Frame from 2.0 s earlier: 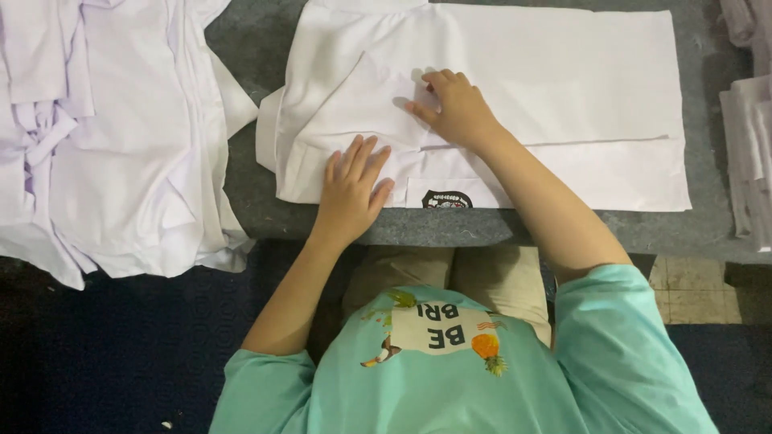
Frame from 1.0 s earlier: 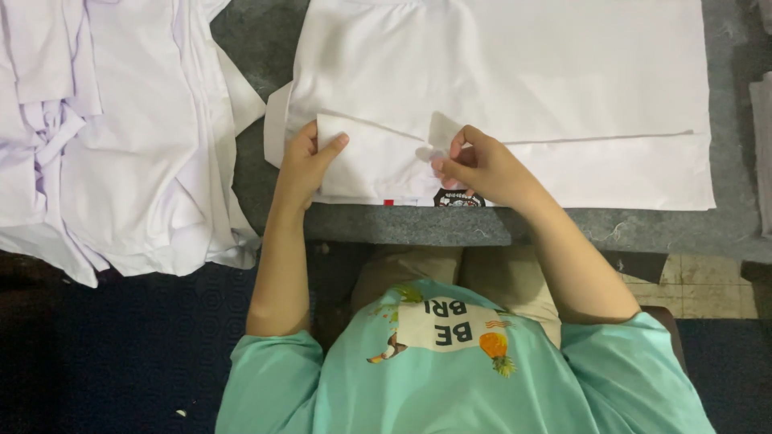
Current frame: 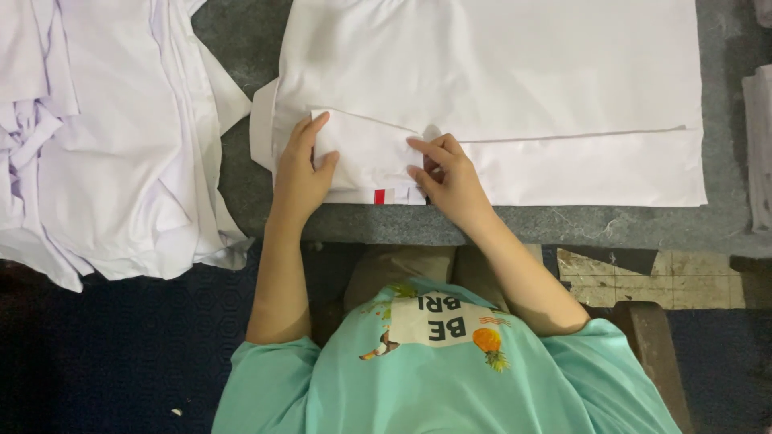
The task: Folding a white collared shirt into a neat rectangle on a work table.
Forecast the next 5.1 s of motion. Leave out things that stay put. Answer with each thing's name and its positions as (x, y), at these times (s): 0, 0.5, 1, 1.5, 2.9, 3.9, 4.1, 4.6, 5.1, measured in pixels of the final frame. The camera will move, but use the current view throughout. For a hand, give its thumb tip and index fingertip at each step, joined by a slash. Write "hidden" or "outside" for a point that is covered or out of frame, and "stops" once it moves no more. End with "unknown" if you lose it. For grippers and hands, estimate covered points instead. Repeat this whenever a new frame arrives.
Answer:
white collared shirt with black badge: (486, 96) (488, 97) (490, 99) (492, 100) (487, 108) (494, 131) (494, 134) (486, 133) (482, 132)
left hand: (333, 155)/(327, 114) (375, 160)/(372, 126) (340, 171)/(313, 133) (287, 185)/(254, 158) outside (346, 154)/(326, 114) (325, 150)/(337, 147) (290, 68)/(257, 57) (285, 53)/(247, 21)
right hand: (412, 173)/(410, 144) (388, 174)/(380, 141) (451, 174)/(470, 124) (684, 171)/(707, 174) outside (719, 130)/(698, 107) (710, 118)/(701, 106) (716, 78)/(716, 76) (683, 65)/(695, 51)

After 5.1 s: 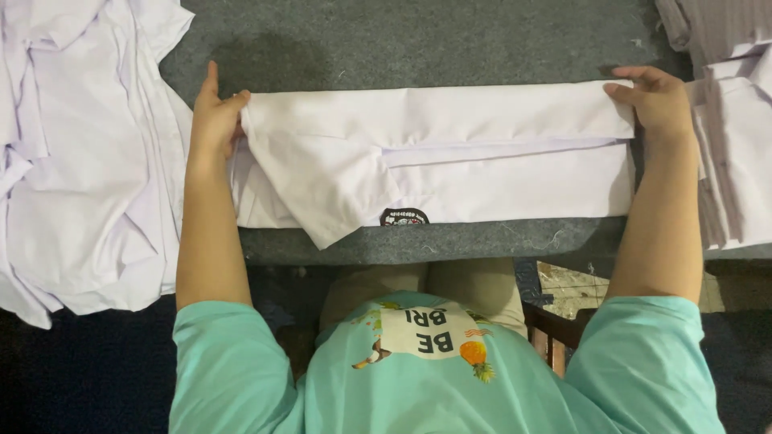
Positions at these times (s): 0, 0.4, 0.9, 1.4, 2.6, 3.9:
left hand: (246, 91)/(210, 65) (248, 98)/(225, 70) (256, 118)/(248, 81) (256, 119)/(237, 76) (229, 95)/(218, 84) (245, 104)/(245, 93)
right hand: (607, 86)/(617, 73) (609, 88)/(620, 76) (604, 98)/(611, 84) (605, 106)/(614, 84) (622, 102)/(634, 111) (627, 140)/(638, 132)

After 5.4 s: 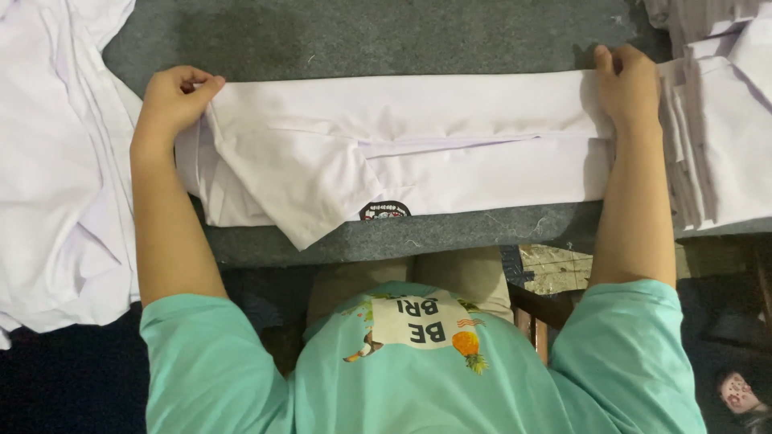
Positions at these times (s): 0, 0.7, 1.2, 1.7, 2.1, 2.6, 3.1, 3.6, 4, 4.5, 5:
white collared shirt with black badge: (408, 146) (408, 149) (401, 148) (415, 148) (416, 150) (424, 142) (424, 144) (423, 142) (420, 144) (420, 146) (411, 146)
left hand: (221, 80)/(218, 87) (217, 82)/(216, 88) (215, 139)/(239, 116) (275, 226)/(286, 169) (276, 193)/(283, 176) (261, 136)/(259, 157) (265, 129)/(250, 141) (321, 148)/(307, 125) (314, 151)/(302, 118) (307, 151)/(284, 114) (190, 180)/(165, 168)
right hand: (601, 51)/(610, 79) (604, 58)/(616, 81) (553, 84)/(565, 68) (362, 219)/(327, 169) (350, 187)/(330, 159) (351, 130)/(352, 126) (364, 126)/(372, 138) (358, 131)/(366, 137) (349, 133)/(356, 114) (335, 176)/(351, 122) (588, 139)/(612, 126)

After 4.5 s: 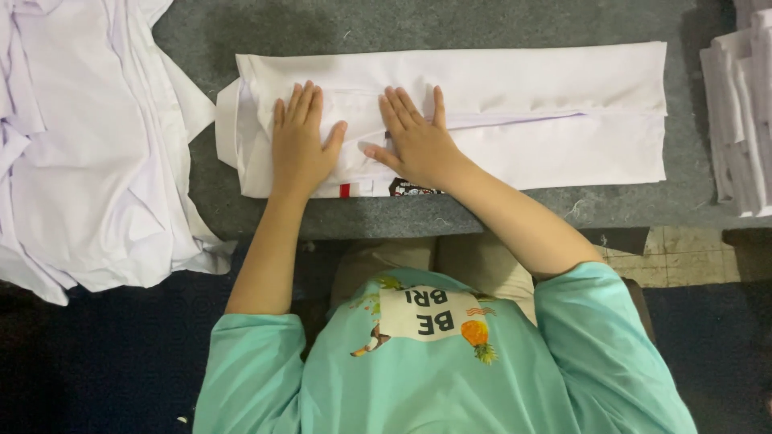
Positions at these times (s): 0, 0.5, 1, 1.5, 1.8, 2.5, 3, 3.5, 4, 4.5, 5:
white collared shirt with black badge: (452, 121) (444, 120) (440, 120) (445, 121) (446, 115) (428, 95) (428, 96) (393, 128) (394, 121) (420, 101) (432, 75)
left hand: (340, 124)/(319, 87) (229, 150)/(206, 137) (226, 140)/(225, 155) (246, 141)/(228, 110) (259, 26)/(244, 4) (314, 93)/(308, 86) (382, 81)/(367, 72) (332, 130)/(308, 104) (284, 6)/(294, 5) outside (376, 20)/outside
right hand: (367, 148)/(384, 96) (633, 113)/(661, 98) (648, 90)/(659, 115) (651, 124)/(654, 126) (630, 198)/(645, 176) (606, 190)/(609, 189) (564, 185)/(571, 193) (508, 274)/(504, 272) (433, 12)/(431, 18) outside (451, 31)/outside

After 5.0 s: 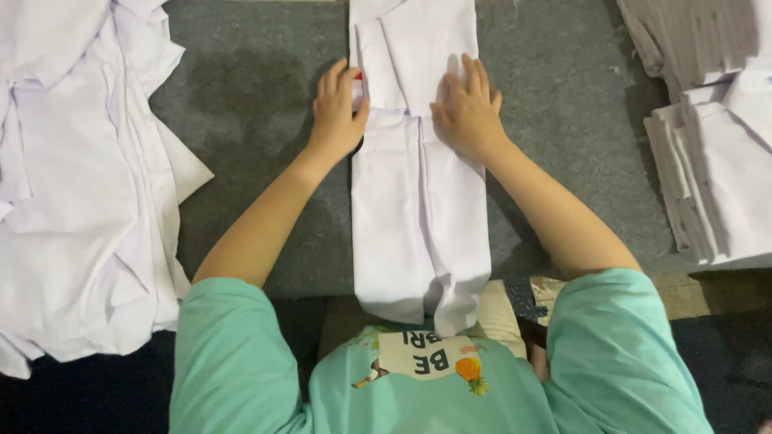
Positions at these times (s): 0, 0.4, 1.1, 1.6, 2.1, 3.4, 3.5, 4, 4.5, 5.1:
white collared shirt with black badge: (419, 142) (426, 148) (425, 162) (425, 164) (426, 161) (429, 170) (429, 171) (427, 165) (429, 162) (427, 153)
left hand: (368, 98)/(358, 70) (411, 267)/(419, 225) (369, 304)/(360, 291) (392, 310)/(385, 301) (338, 294)/(371, 290) (401, 314)/(428, 309) (396, 318)/(428, 313) (391, 264)/(407, 252) (382, 263)/(395, 255) (402, 183)/(409, 201)
right hand: (435, 107)/(448, 78) (434, 260)/(432, 219) (485, 306)/(496, 310) (486, 305)/(495, 308) (505, 282)/(488, 270) (471, 313)/(445, 295) (475, 320)/(446, 298) (485, 254)/(469, 247) (495, 280)/(469, 253) (471, 189)/(452, 208)

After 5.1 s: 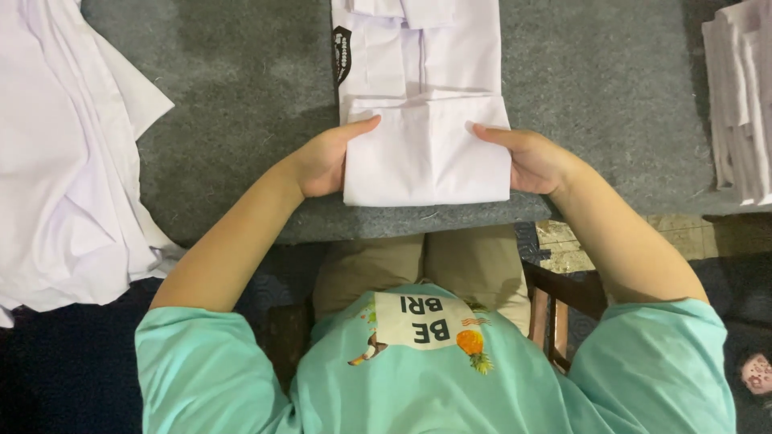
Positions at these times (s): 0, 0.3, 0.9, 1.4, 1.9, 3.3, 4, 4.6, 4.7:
white collared shirt with black badge: (420, 75) (420, 79) (421, 93) (420, 88) (421, 69) (427, 107) (423, 97) stops
left hand: (387, 110)/(398, 135) (373, 215)/(386, 189) (391, 246)/(418, 241) (378, 217)/(395, 216) (391, 133)/(400, 143) (383, 184)/(380, 154) (416, 143)/(405, 108) (348, 136)/(328, 111) (350, 136)/(335, 117)
right hand: (471, 119)/(447, 143) (486, 177)/(462, 165) (457, 235)/(429, 233) (481, 239)/(441, 224) (461, 131)/(455, 140) (522, 180)/(544, 150) (430, 193)/(433, 147) (510, 130)/(509, 133) (512, 124)/(509, 130)

